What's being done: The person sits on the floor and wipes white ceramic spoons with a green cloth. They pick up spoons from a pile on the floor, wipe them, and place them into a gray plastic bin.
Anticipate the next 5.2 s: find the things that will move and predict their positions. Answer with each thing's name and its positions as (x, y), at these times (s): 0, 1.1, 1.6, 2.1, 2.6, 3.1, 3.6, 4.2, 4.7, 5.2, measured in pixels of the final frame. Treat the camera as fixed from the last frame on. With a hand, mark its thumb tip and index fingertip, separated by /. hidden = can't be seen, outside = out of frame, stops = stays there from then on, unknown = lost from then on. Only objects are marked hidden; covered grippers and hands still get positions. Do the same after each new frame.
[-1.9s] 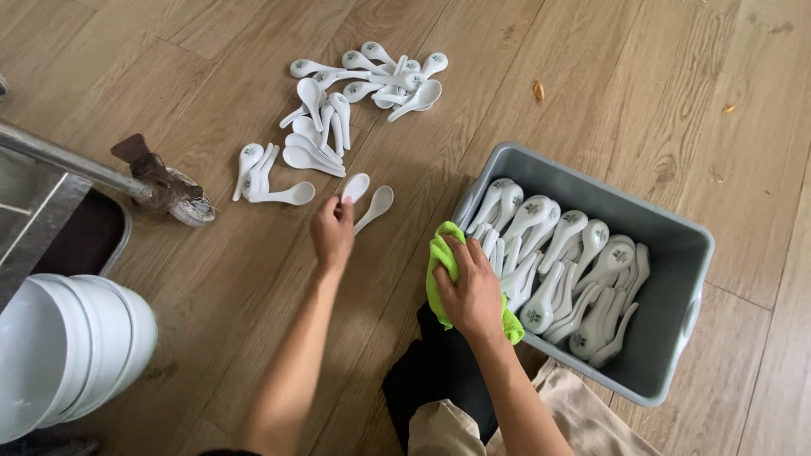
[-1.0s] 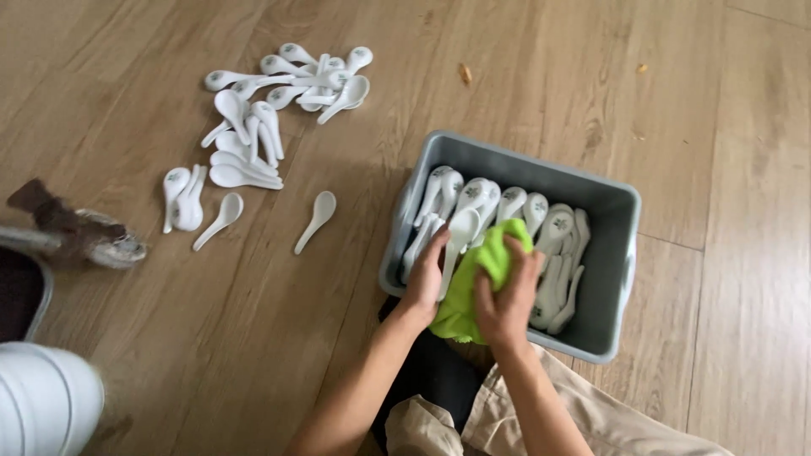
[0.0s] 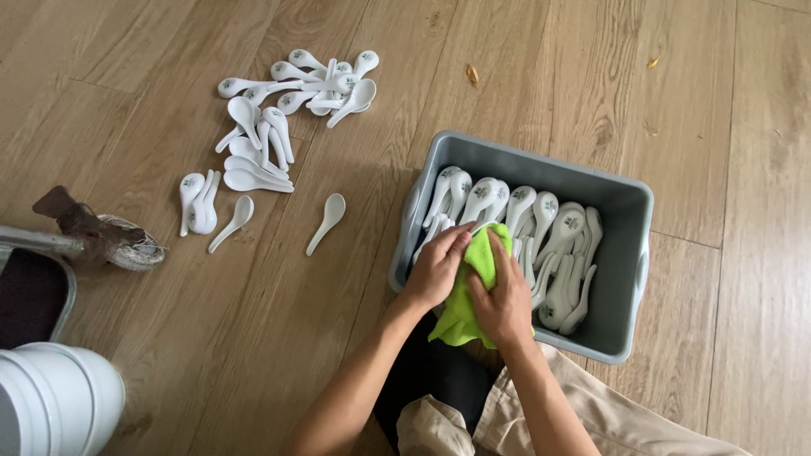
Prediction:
green cloth: (471, 285) (466, 303) (465, 300) (467, 301) (468, 310) (465, 302) (469, 295) (468, 307) stops
white ceramic spoon: (471, 233) (461, 242) (451, 238) (465, 234) (457, 240) (461, 239) stops
left hand: (471, 230)/(484, 221) (446, 235)/(454, 225) (434, 231)/(444, 221) (455, 235)/(461, 226) (445, 234)/(453, 224) (449, 235)/(454, 227) (451, 234)/(456, 225) (449, 234)/(456, 227) (453, 237)/(461, 232) (454, 237)/(461, 233)
right hand: (471, 275)/(489, 228) (460, 293)/(452, 268) (457, 295)/(445, 263) (467, 282)/(465, 240) (461, 296)/(448, 276) (463, 287)/(458, 259) (479, 272)/(484, 231) (468, 289)/(455, 265) (468, 294)/(452, 273) (470, 290)/(459, 265)

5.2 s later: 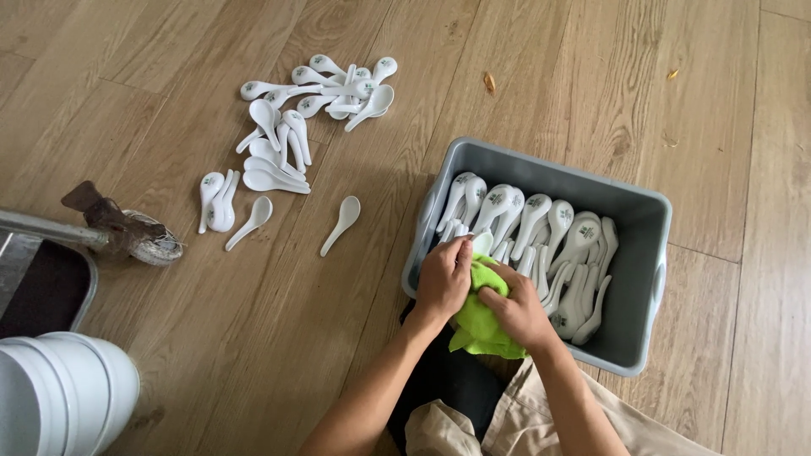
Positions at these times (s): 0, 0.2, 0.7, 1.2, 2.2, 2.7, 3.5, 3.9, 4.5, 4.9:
left hand: (468, 241)/(475, 237) (468, 239)/(477, 238) (474, 242)/(479, 238) (477, 242)/(481, 238) (462, 237)/(467, 230) (459, 237)/(465, 231) (451, 232)/(462, 227) stops
right hand: (482, 294)/(472, 269) (482, 295)/(468, 275) (483, 292)/(474, 266) (487, 294)/(477, 278) (476, 296)/(464, 268) (477, 303)/(463, 284) (480, 290)/(468, 273) (480, 296)/(464, 275) (481, 294)/(465, 265) (484, 297)/(471, 255)

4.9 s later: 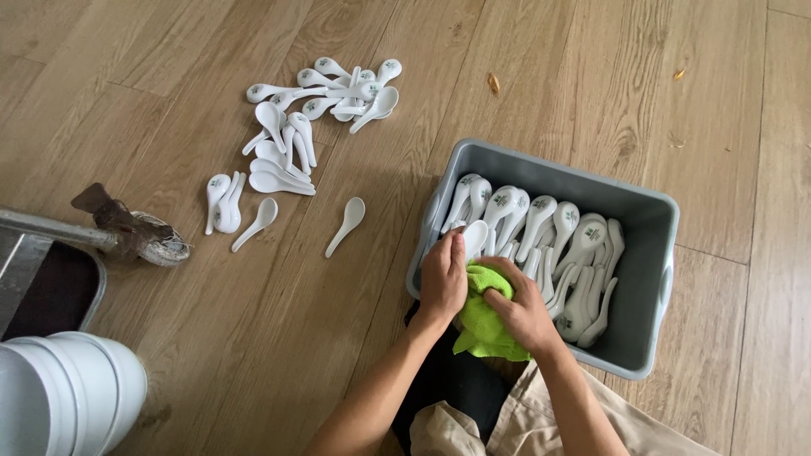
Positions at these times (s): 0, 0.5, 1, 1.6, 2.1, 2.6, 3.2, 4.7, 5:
white ceramic spoon: (474, 242) (475, 242) (475, 241) (490, 240) (486, 242) (469, 252) (477, 259) (473, 286) (483, 258)
left hand: (457, 234)/(468, 229) (458, 235)/(468, 228) (459, 235)/(467, 230) (480, 239)/(489, 234) (474, 233)/(486, 227) (474, 235)/(479, 234) (486, 272)/(485, 227) (486, 274)/(494, 273) (482, 240)/(501, 247)
right hand: (488, 298)/(475, 256) (484, 293)/(468, 264) (488, 284)/(485, 251) (496, 273)/(492, 244) (489, 285)/(483, 265) (477, 294)/(469, 268) (490, 282)/(490, 279) (491, 291)/(485, 269) (481, 297)/(469, 276)

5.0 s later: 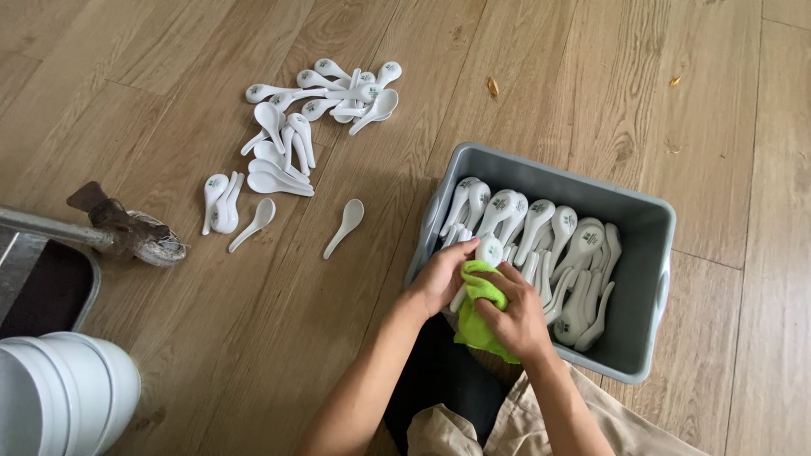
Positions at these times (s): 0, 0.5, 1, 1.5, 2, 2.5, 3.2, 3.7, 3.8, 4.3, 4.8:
green cloth: (480, 312) (483, 306) (484, 304) (482, 310) (480, 310) (486, 311) (473, 305) (524, 317) (544, 320) (629, 384) (627, 387)
white ceramic spoon: (482, 260) (474, 257) (473, 254) (475, 253) (475, 252) (457, 241) (430, 231) (509, 260) (527, 277) (584, 278) (587, 286)
left hand: (481, 243)/(499, 249) (485, 244)/(495, 236) (479, 242)/(487, 232) (479, 240)/(483, 222) (481, 241)/(485, 221) (449, 239)/(454, 223) (423, 220)/(415, 214) (497, 273)/(489, 248) (516, 307)/(518, 275) (582, 303)/(588, 281) (574, 302)/(582, 305)
right hand: (480, 299)/(467, 278) (490, 288)/(486, 256) (495, 286)/(490, 257) (489, 291)/(484, 266) (483, 293)/(476, 266) (470, 278)/(477, 265) (467, 290)/(473, 267) (532, 258)/(534, 277) (558, 262)/(556, 272) (706, 345)/(667, 345) (701, 347)/(668, 346)

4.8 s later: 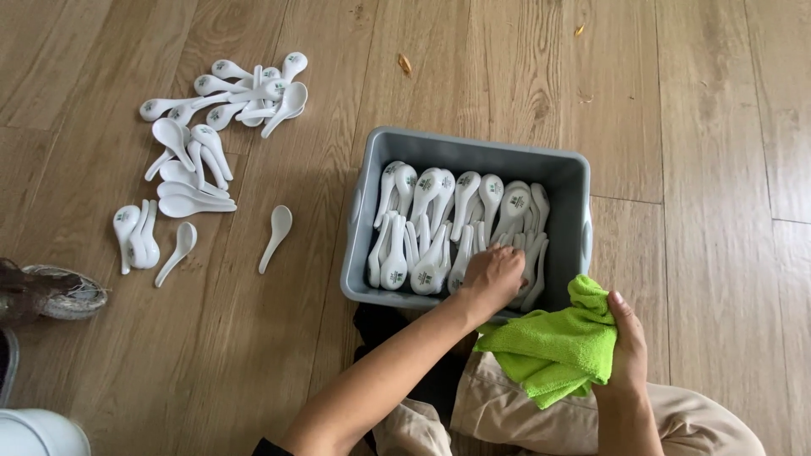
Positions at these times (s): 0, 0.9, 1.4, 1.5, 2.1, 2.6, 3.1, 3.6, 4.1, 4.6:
green cloth: (558, 345) (542, 325) (384, 289) (374, 291) (404, 284) (411, 287) (416, 286) (414, 286) (410, 298) (410, 291)
white ceramic spoon: (518, 251) (519, 283) stops
white ceramic spoon: (278, 234) (278, 234) (279, 230) (278, 227) (367, 217) (407, 225) (410, 243) (397, 237) stops
left hand: (507, 269)/(516, 270) (302, 205)/(305, 198) (285, 240)/(271, 221) (280, 235)/(276, 223) (368, 215)/(366, 203) (404, 262)/(404, 220) (402, 266)/(418, 228) (396, 255)/(397, 218) (393, 263)/(399, 219) (396, 263)/(410, 224)
right hand: (616, 293)/(589, 297) (585, 275)/(561, 279) (370, 246)/(386, 219) (355, 256)/(375, 224) (418, 253)/(423, 226) (412, 269)/(414, 235) (418, 262)/(430, 228) (423, 268)/(432, 224) (417, 279)/(414, 249) (416, 274)/(418, 230)

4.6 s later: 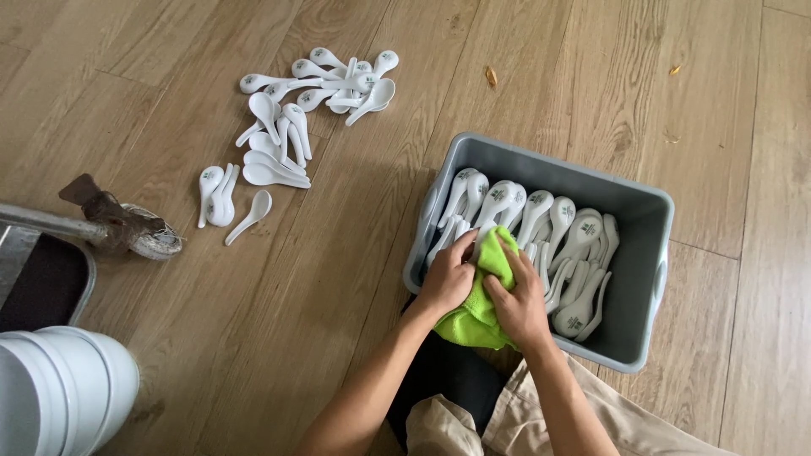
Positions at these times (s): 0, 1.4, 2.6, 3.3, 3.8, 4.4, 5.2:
green cloth: (480, 291) (482, 292) (478, 296) (478, 303) (475, 302) (476, 302) (468, 303)
left hand: (470, 263)/(489, 227) (470, 264)/(486, 232) (481, 261)/(473, 212) (490, 242)/(480, 205) (487, 235)/(487, 207) (493, 239)/(496, 217) (483, 228)/(484, 221)
right hand: (490, 276)/(497, 235) (492, 276)/(502, 231) (492, 282)/(488, 251) (488, 288)/(474, 269) (485, 289)/(477, 248) (489, 266)/(483, 260) (479, 275)/(473, 252)

